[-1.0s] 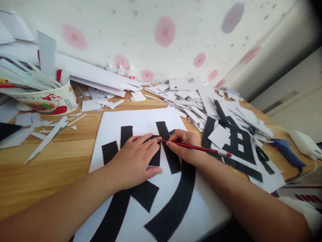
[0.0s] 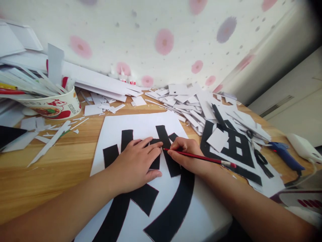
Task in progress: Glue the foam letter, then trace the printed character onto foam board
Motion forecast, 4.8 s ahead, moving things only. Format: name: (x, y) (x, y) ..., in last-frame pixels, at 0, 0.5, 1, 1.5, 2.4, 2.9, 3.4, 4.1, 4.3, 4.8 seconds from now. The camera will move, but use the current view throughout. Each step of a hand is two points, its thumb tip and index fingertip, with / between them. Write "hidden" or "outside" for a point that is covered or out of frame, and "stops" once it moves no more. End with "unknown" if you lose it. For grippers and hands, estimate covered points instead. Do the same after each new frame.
red pencil: (199, 157) (203, 166) (207, 175) (213, 184) (229, 202) (237, 211) (236, 204) (231, 178) (221, 157) (194, 145)
left hand: (159, 171)/(161, 153) (160, 172)/(163, 152) (160, 172)/(165, 154) (160, 172)/(166, 154) (161, 172)/(166, 154) (161, 172)/(166, 154) (161, 171)/(162, 144) stops
right hand: (170, 152)/(174, 155) (172, 157)/(175, 161) (174, 163)/(177, 168) (177, 170)/(180, 176) (181, 181)/(187, 188) (185, 185)/(191, 195) (185, 185)/(192, 194) (189, 170)/(196, 174) (177, 148)/(181, 153) (167, 142)/(174, 146)

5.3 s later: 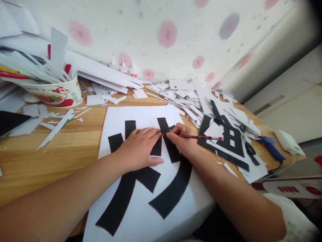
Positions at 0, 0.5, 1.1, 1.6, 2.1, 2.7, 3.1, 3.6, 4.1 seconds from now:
red pencil: (193, 137) (195, 139) (196, 140) (197, 141) (197, 142) (195, 139) (190, 137) (180, 140) (185, 139)
right hand: (168, 134)/(173, 137) (168, 136)/(174, 139) (169, 140)/(175, 143) (169, 144)/(175, 146) (168, 149)/(177, 150) (168, 149)/(176, 150) (162, 143)/(171, 147) (154, 144)/(163, 150) (159, 145)/(167, 148)

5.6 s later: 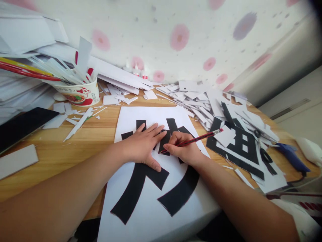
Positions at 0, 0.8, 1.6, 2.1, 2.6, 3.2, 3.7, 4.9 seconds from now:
red pencil: (192, 141) (193, 140) (193, 138) (192, 138) (189, 126) (190, 127) (190, 127) (190, 124)
left hand: (160, 172)/(166, 132) (161, 171)/(163, 130) (161, 171)/(162, 129) (160, 172)/(160, 127) stops
right hand: (164, 146)/(175, 148) (166, 140)/(175, 144) (167, 138)/(174, 141) (167, 135)/(173, 139) (165, 131)/(174, 134) (166, 128)/(174, 131) (166, 126)/(172, 130) (168, 124)/(174, 128)

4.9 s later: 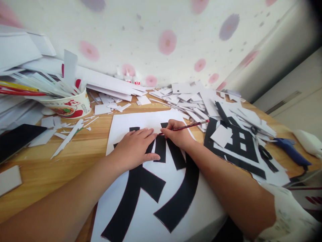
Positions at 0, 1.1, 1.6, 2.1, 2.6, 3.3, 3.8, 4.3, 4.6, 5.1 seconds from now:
red pencil: (184, 128) (191, 124) (192, 125) (187, 125) (188, 124) (190, 122) (190, 123) (187, 125) (189, 123) (191, 123)
left hand: (159, 155)/(157, 134) (157, 155)/(156, 135) (156, 156)/(157, 136) (157, 158)/(162, 139) (162, 162)/(167, 148) (161, 144)/(156, 143) (88, 224)/(83, 229) outside outside/(196, 203) (180, 170)/(175, 150)
right hand: (162, 130)/(169, 134) (171, 127)/(178, 130) (172, 122)/(178, 128) (170, 124)/(176, 129) (171, 125)/(177, 128) (173, 126)/(179, 129) (172, 125)/(179, 128) (172, 125)/(178, 128) (172, 124)/(178, 127) (170, 125)/(176, 128)

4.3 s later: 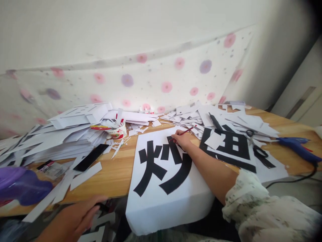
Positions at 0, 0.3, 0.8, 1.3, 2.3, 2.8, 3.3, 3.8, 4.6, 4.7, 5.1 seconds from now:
red pencil: (182, 134) (183, 133) (184, 133) (181, 131) (180, 131) (181, 131) (177, 127) stops
left hand: (99, 209)/(108, 202) (173, 196)/(180, 175) (179, 166)/(177, 153) (181, 168)/(179, 154) (181, 167)/(178, 154) stops
right hand: (172, 136)/(176, 137) (172, 135)/(176, 137) (171, 136)/(175, 138) (170, 134)/(174, 137) (170, 135)/(174, 138) (170, 135)/(174, 136) (168, 134)/(172, 134) (168, 133)/(173, 134) stops

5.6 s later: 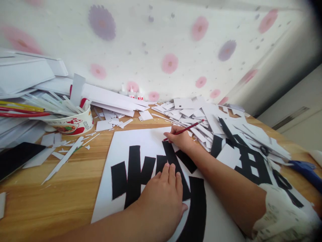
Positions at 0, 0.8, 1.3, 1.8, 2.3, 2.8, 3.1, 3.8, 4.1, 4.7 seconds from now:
red pencil: (183, 130) (184, 129) (184, 130) (185, 130) (187, 129) (188, 129) (189, 128) stops
right hand: (165, 133)/(172, 137) (168, 133)/(174, 136) (166, 133)/(173, 136) (169, 134)/(174, 137) (171, 134)/(175, 136) (173, 133)/(178, 135) (175, 133)/(179, 135) (173, 132)/(179, 135) (174, 133)/(179, 135) (177, 134)/(181, 135)

